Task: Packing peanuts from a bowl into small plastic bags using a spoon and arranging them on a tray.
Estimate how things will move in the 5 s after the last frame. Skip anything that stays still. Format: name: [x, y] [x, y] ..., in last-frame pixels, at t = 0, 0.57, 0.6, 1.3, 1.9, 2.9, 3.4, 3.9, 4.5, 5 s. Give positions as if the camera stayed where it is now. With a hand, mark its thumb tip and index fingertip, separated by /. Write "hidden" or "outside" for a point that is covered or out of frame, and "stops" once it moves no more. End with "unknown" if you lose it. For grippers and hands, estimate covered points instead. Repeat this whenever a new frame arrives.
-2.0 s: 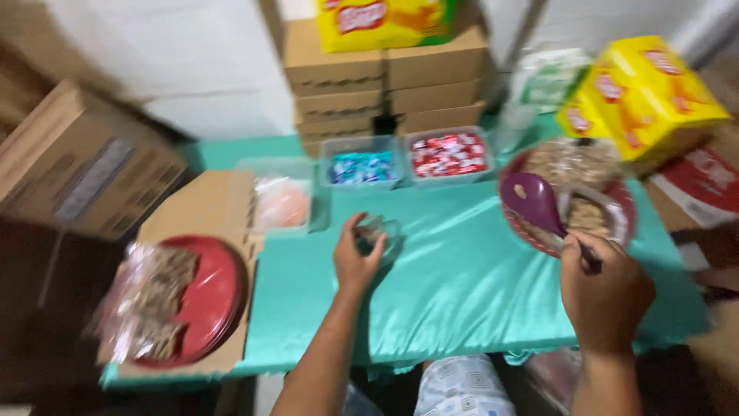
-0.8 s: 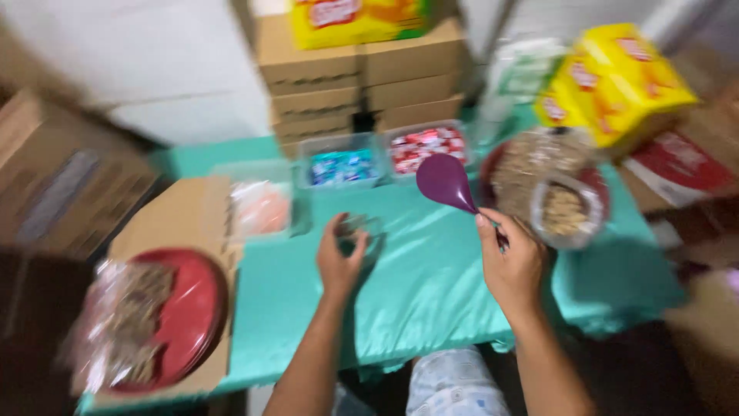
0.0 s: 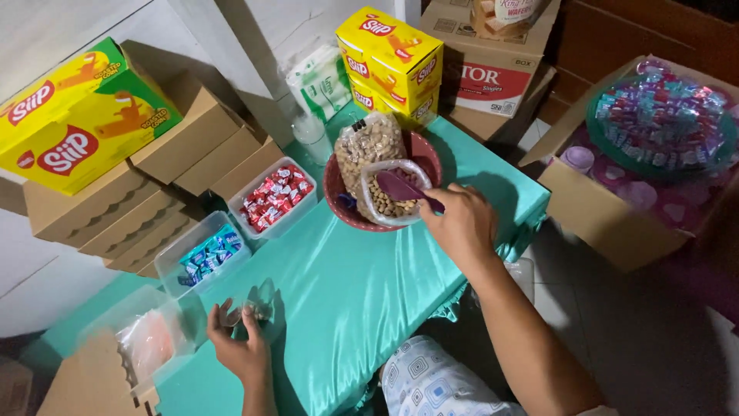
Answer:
purple plastic spoon: [409, 191] [413, 197] [413, 196] [415, 187] [406, 187] [397, 196] [404, 190] [314, 218] [227, 306] [268, 241]
right hand: [428, 203]/[433, 189] [435, 210]/[438, 197] [435, 211]/[436, 197] [429, 202]/[430, 186] [420, 202]/[425, 189] [412, 209]/[415, 203] [427, 201]/[434, 193] [346, 225]/[341, 218] [255, 305]/[245, 300] [296, 254]/[295, 241]

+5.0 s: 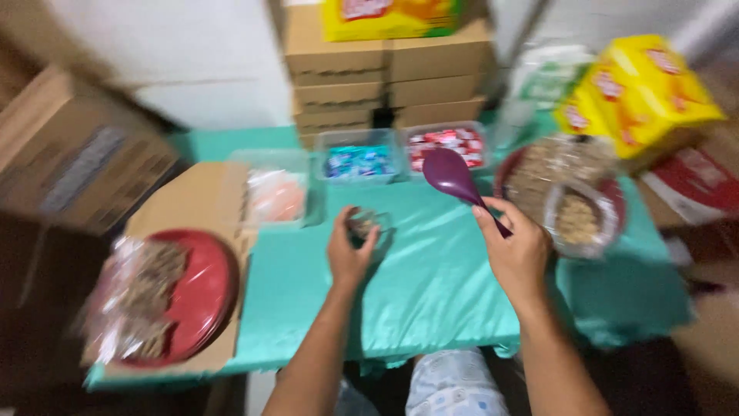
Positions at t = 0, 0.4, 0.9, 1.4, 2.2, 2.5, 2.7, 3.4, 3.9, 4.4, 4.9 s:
purple plastic spoon: [462, 186] [625, 214] [597, 243] [594, 239] [590, 240] [607, 235] [624, 230] [447, 197] [389, 213] [439, 204] [612, 227]
small clear zip bag of peanuts: [364, 225] [372, 225] [378, 230] [379, 230] [379, 231] [378, 230] [376, 229] [369, 225] [367, 223] [368, 226] [377, 230]
right hand: [480, 214]/[485, 202] [643, 244]/[650, 229] [618, 263]/[624, 251] [614, 259]/[617, 248] [609, 259]/[610, 254] [630, 258]/[630, 251] [647, 255]/[647, 250] [469, 216]/[473, 206] [408, 229]/[408, 216] [456, 223]/[457, 211] [631, 260]/[628, 245]

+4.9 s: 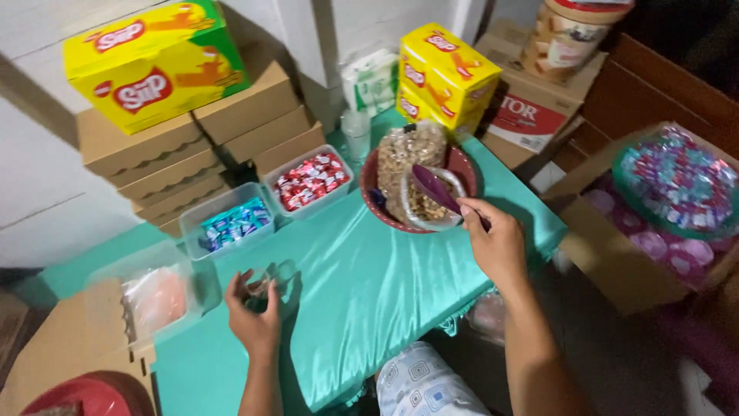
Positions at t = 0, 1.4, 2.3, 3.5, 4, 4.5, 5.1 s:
purple plastic spoon: [442, 194] [448, 205] [452, 205] [252, 270] [273, 253] [425, 192] [444, 203]
right hand: [465, 215]/[460, 203] [467, 224]/[467, 214] [471, 228]/[473, 214] [285, 273]/[269, 271] [307, 257]/[291, 254] [446, 220]/[442, 204] [461, 218]/[463, 210]

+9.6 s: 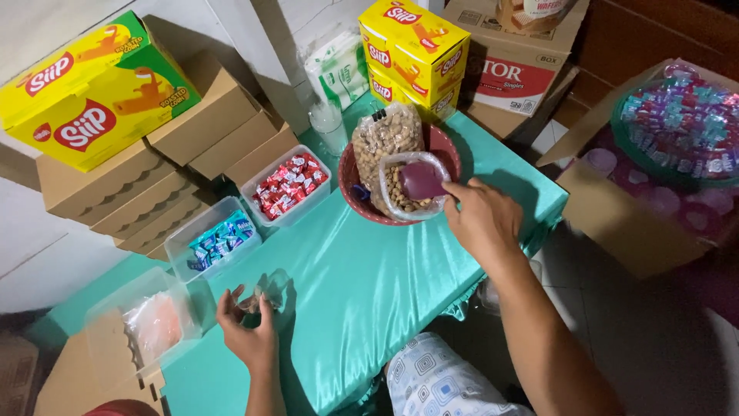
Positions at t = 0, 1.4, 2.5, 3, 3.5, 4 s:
purple plastic spoon: [428, 185] [403, 194] [414, 187] [408, 196] stops
right hand: [451, 199]/[449, 183] [426, 205]/[424, 188] [439, 202]/[435, 185] [428, 206]/[425, 189] stops

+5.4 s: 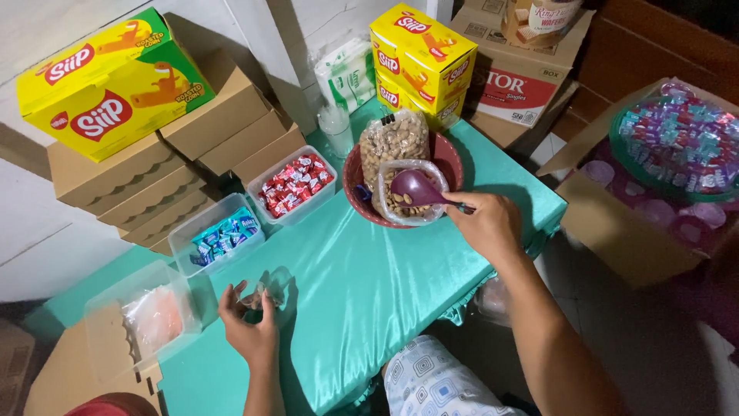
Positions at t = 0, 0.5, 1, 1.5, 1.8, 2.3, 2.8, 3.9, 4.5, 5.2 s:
purple plastic spoon: [427, 193] [428, 186] [296, 237] [272, 263] [305, 229] [436, 180] [425, 195] [436, 184] stops
small clear zip bag of peanuts: [255, 298] [256, 297] [251, 297] [253, 296] [250, 299] [255, 294] [261, 300] [268, 288] [263, 292] [269, 284]
left hand: [267, 296]/[230, 288] [269, 295]/[232, 287] [267, 294]/[226, 288] [274, 292]/[231, 285] [273, 294]/[232, 287] [272, 293]/[232, 280] [277, 297]/[258, 296] [258, 287]/[240, 276] [252, 291]/[238, 277] [273, 297]/[248, 277]
right hand: [449, 210]/[449, 196] [446, 211]/[444, 193] [313, 252]/[304, 235] [288, 270]/[271, 270] [315, 237]/[307, 231] [455, 197]/[457, 182] [451, 208]/[446, 193] [264, 294]/[262, 265] [263, 284]/[263, 277] [274, 272]/[271, 270]

